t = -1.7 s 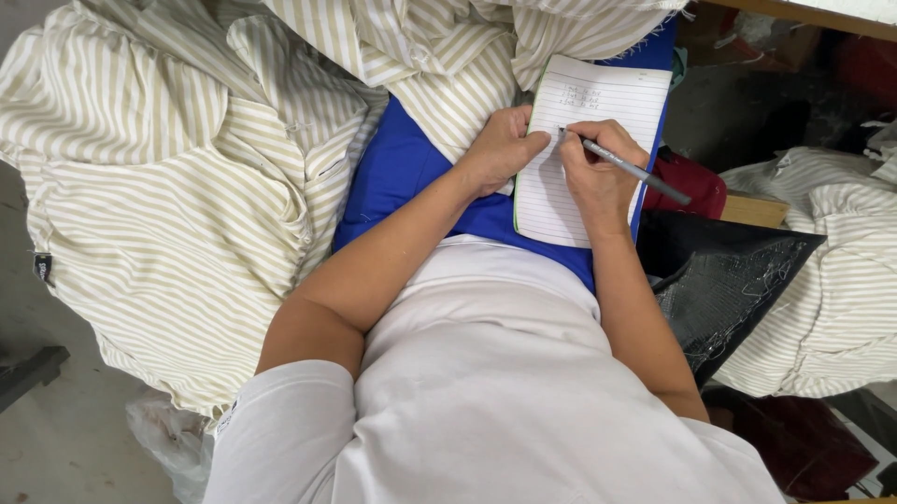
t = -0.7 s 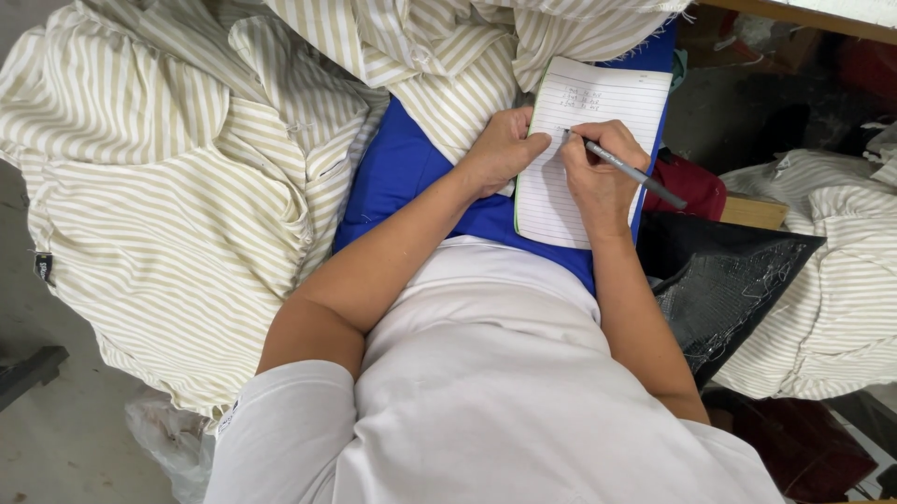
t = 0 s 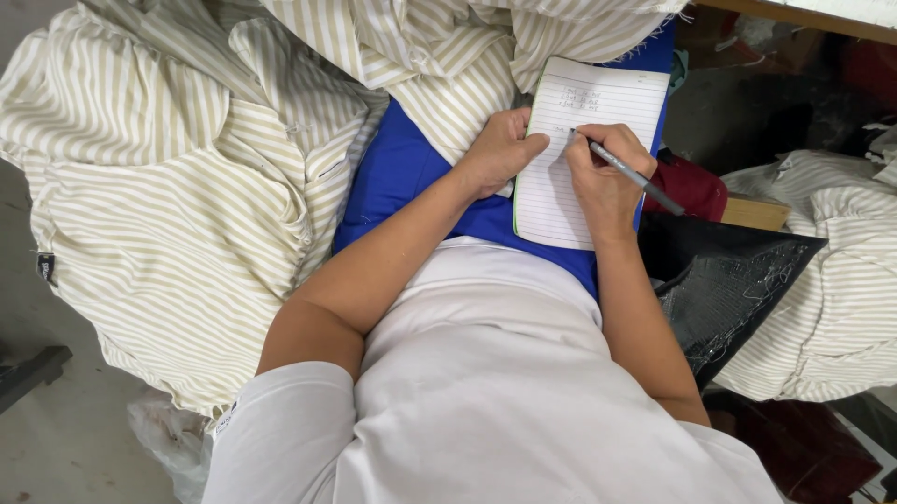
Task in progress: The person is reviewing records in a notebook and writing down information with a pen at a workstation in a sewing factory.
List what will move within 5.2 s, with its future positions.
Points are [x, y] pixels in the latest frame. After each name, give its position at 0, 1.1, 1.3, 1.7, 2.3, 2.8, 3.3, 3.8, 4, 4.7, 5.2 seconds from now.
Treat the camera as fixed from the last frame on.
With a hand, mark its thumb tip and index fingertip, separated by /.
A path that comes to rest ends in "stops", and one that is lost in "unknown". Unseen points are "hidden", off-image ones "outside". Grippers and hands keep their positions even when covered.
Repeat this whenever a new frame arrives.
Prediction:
gray pen: [626, 171] [649, 171] [643, 170] [639, 172] [642, 171] [641, 173] [626, 175] stops
right hand: [583, 135]/[578, 134] [597, 134]/[592, 135] [592, 133]/[587, 134] [590, 136]/[585, 136] [594, 134]/[590, 136] [592, 136]/[588, 138] [571, 140]/[567, 138] stops

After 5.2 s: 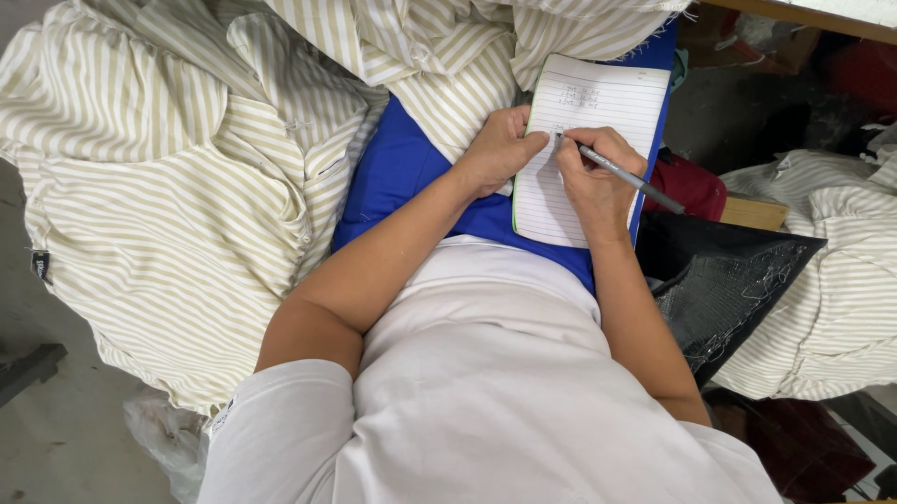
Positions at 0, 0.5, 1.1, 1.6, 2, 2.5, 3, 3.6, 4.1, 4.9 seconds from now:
gray pen: [619, 172] [623, 172] [623, 172] [624, 173] [645, 176] [632, 176] [633, 174] [646, 178] stops
right hand: [569, 138]/[564, 137] [571, 138]/[567, 137] [573, 138]/[569, 135] [574, 137]/[570, 136] [587, 140]/[584, 138] [583, 139]/[580, 138] [584, 141]/[579, 139] [594, 142]/[589, 141] stops

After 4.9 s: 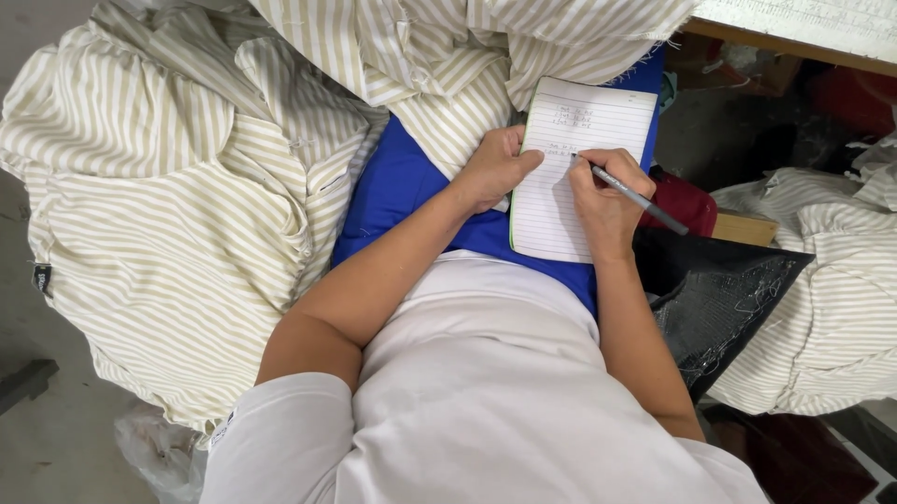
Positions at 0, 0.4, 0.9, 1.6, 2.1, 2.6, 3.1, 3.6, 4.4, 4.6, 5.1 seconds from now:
gray pen: [629, 193] [631, 193] [651, 190] [608, 193] [606, 194] [617, 196] [610, 194] [611, 193] [612, 193] [614, 193] [637, 198]
right hand: [583, 157]/[580, 158] [585, 158]/[581, 159] [589, 158]/[582, 156] [557, 161]/[552, 158] [556, 161]/[552, 160] [566, 162]/[563, 161] [561, 162]/[558, 162] [563, 161]/[558, 161] [567, 162]/[563, 161] [567, 161]/[564, 161] [581, 165]/[577, 163]

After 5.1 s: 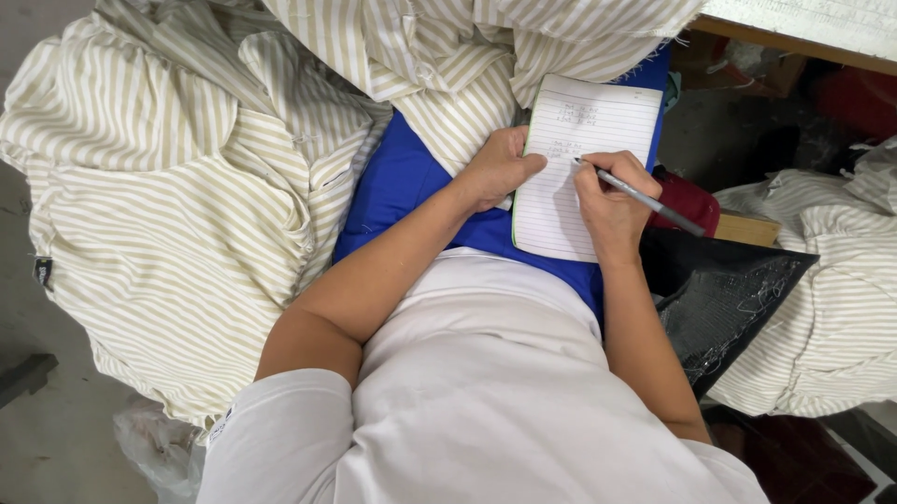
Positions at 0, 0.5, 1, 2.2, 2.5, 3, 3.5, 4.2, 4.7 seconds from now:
gray pen: [639, 196] [621, 193] [626, 192] [636, 193] [632, 194] [633, 194] [647, 190] [607, 193] [608, 193]
right hand: [583, 162]/[579, 161] [574, 160]/[571, 161] [577, 159]/[573, 159] [584, 160]/[580, 161] [584, 160]/[581, 161] [585, 162]/[582, 163] [584, 158]/[578, 155] [555, 162]/[552, 158] [557, 163]/[553, 161]

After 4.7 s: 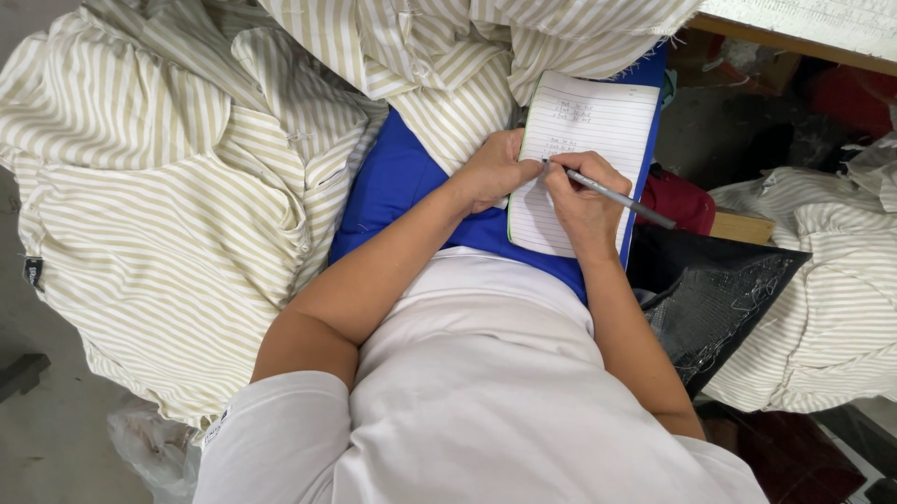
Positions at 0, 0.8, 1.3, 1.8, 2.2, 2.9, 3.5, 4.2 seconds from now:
lined notebook with green cover: [577, 164] [579, 162] [579, 165] [579, 164] [580, 164] [591, 178] [574, 157] [578, 157]
gray pen: [608, 193] [616, 193] [613, 196] [614, 193] [612, 195] [615, 188] [611, 163] [619, 177]
right hand: [557, 162]/[553, 160] [563, 161]/[559, 160] [560, 164]/[557, 162] [563, 162]/[560, 160] [565, 162]/[561, 160] [578, 170]/[572, 165] [593, 163]/[586, 157] [583, 154]/[586, 147]

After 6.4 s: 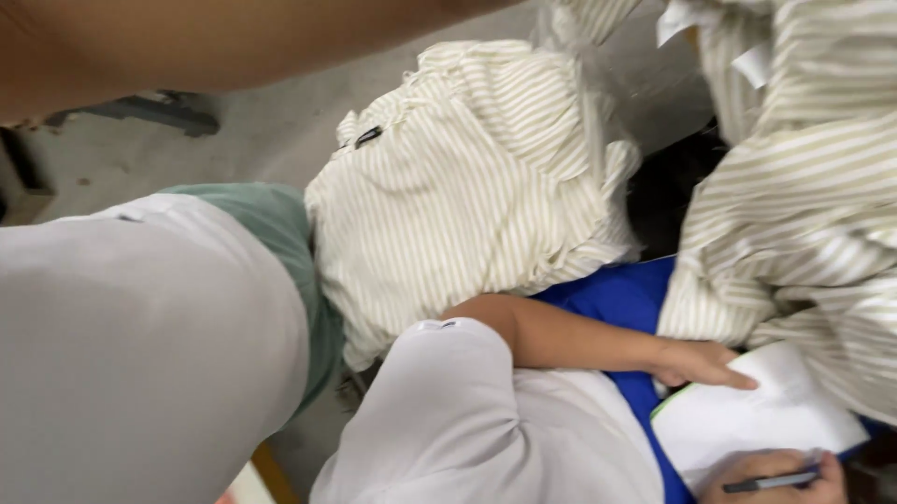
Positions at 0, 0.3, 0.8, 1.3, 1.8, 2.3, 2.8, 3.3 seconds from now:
lined notebook with green cover: [753, 423] [751, 420] [756, 416] [758, 416] [758, 415] [758, 417] [805, 490] outside
gray pen: [772, 482] [769, 480] [775, 476] [775, 472] [773, 472] [778, 475] outside outside
left hand: [759, 386]/[756, 391] [763, 387]/[759, 390] [769, 388]/[753, 381] [767, 388]/[760, 385] [768, 388]/[757, 381] [764, 393]/[764, 387] [773, 489]/[777, 485] outside
right hand: [813, 457]/[830, 457] [812, 458]/[823, 456] [822, 454]/[825, 452] [817, 454]/[823, 448] [812, 451]/[819, 448] [819, 451]/[836, 449] outside outside

